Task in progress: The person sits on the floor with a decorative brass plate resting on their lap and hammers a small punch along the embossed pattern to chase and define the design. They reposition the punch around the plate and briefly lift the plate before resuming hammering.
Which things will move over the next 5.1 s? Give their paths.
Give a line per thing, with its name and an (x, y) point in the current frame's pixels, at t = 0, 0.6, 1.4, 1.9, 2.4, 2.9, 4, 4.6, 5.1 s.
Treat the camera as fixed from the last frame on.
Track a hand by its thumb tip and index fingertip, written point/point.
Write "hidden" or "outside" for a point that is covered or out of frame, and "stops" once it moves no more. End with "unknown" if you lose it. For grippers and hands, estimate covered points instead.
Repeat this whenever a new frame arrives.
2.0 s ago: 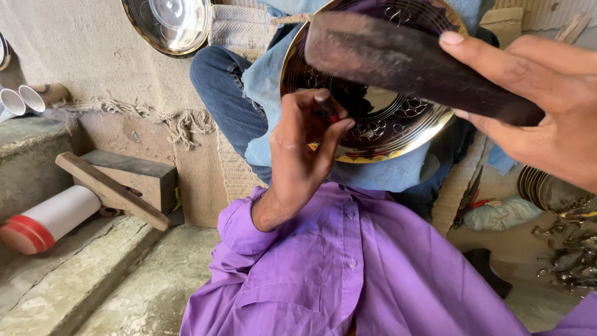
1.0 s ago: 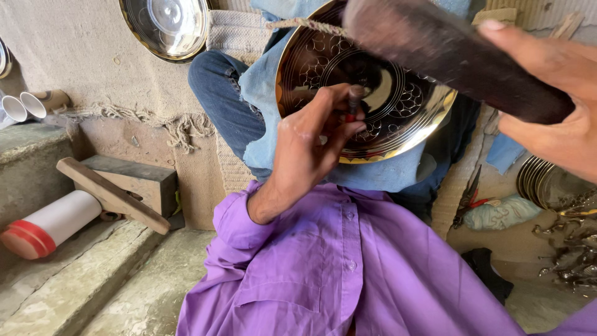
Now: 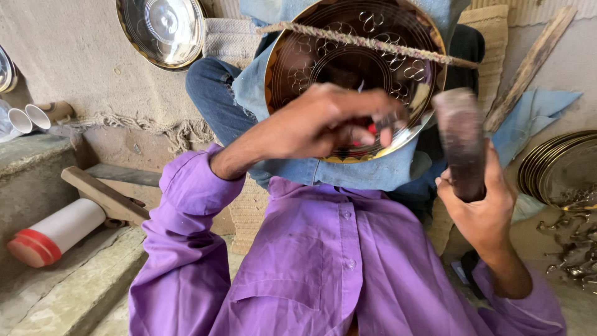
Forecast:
dark wooden mallet bar: (462, 145) (528, 198) (433, 96) (417, 48) (420, 71) (456, 66) (482, 132) (485, 123) (486, 126)
small metal punch with red band: (382, 125) (389, 140) (351, 105) (315, 107) (332, 108) (359, 105) (231, 159) (246, 171) (247, 175)
left hand: (361, 139)/(398, 123) (365, 149)/(411, 130) (341, 118)/(355, 83) (334, 117)/(309, 93) (344, 118)/(326, 89) (356, 126)/(360, 86) (229, 133)/(229, 142) (252, 150)/(258, 151) (251, 155)/(259, 154)
right hand: (445, 178)/(482, 143) (470, 181)/(568, 179) (477, 127)/(480, 66) (496, 79)/(462, 19) (495, 87)/(427, 38) (484, 118)/(486, 41) (463, 118)/(503, 94) (480, 116)/(491, 106) (480, 118)/(491, 112)

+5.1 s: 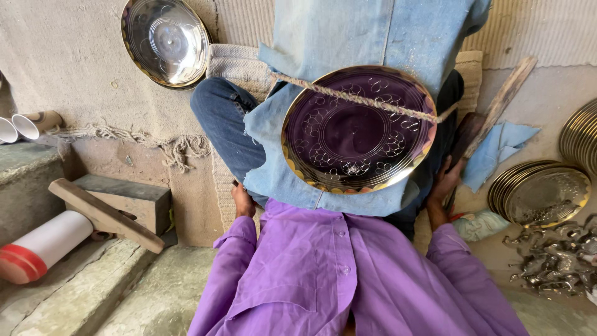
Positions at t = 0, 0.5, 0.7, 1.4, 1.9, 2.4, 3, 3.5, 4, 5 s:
dark wooden mallet bar: (461, 147) (461, 149) (463, 148) (462, 149) (461, 146) (461, 143) (454, 185) (440, 196) stops
small metal punch with red band: (236, 185) (240, 186) (240, 186) (244, 177) (245, 174) (241, 172) (188, 126) (313, 40) (316, 32) (305, 63)
embossed brass plate: (359, 129) (359, 129) (359, 129) (359, 129) (359, 129) (359, 129) (359, 129) (356, 121) (363, 100) (361, 114)
braided rope: (364, 101) (364, 101) (364, 101) (364, 101) (364, 101) (364, 101) (364, 101) (378, 76) (389, 69) (375, 78)
left hand: (241, 165)/(248, 164) (243, 163)/(252, 163) (239, 159)/(249, 177) (241, 152)/(248, 175) (243, 148)/(250, 171) (238, 146)/(245, 169) (183, 93)/(201, 114) (329, 39)/(329, 9) (353, 31)/(321, 21) (334, 58)/(316, 45)
right hand: (455, 139)/(465, 134) (451, 140)/(470, 137) (454, 142)/(472, 139) (457, 141)/(477, 136) (459, 155)/(478, 148) (452, 126)/(475, 111) (476, 142)/(446, 146) (460, 110)/(454, 112) (428, 101)/(431, 113) (422, 134)/(429, 141)

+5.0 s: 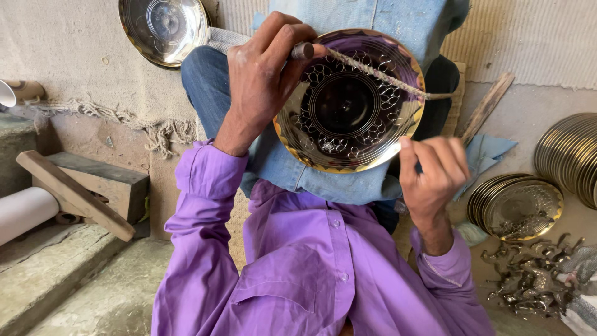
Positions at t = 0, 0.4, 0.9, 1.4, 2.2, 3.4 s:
dark wooden mallet bar: (422, 195) (422, 195) (422, 195) (422, 195) (529, 131) (412, 107)
small metal punch with red band: (298, 52) (241, 69) (290, 142) (332, 121) (319, 119) hidden
left hand: (327, 50)/(310, 35) (252, 68)/(243, 44) (301, 146)/(298, 124) (351, 128)/(337, 107) (342, 126)/(320, 107) (348, 135)/(324, 130)
right hand: (407, 138)/(414, 146) (324, 209)/(326, 149) (379, 202)/(378, 196) (442, 185)/(443, 172) (502, 177)/(508, 152) (504, 133)/(426, 99)

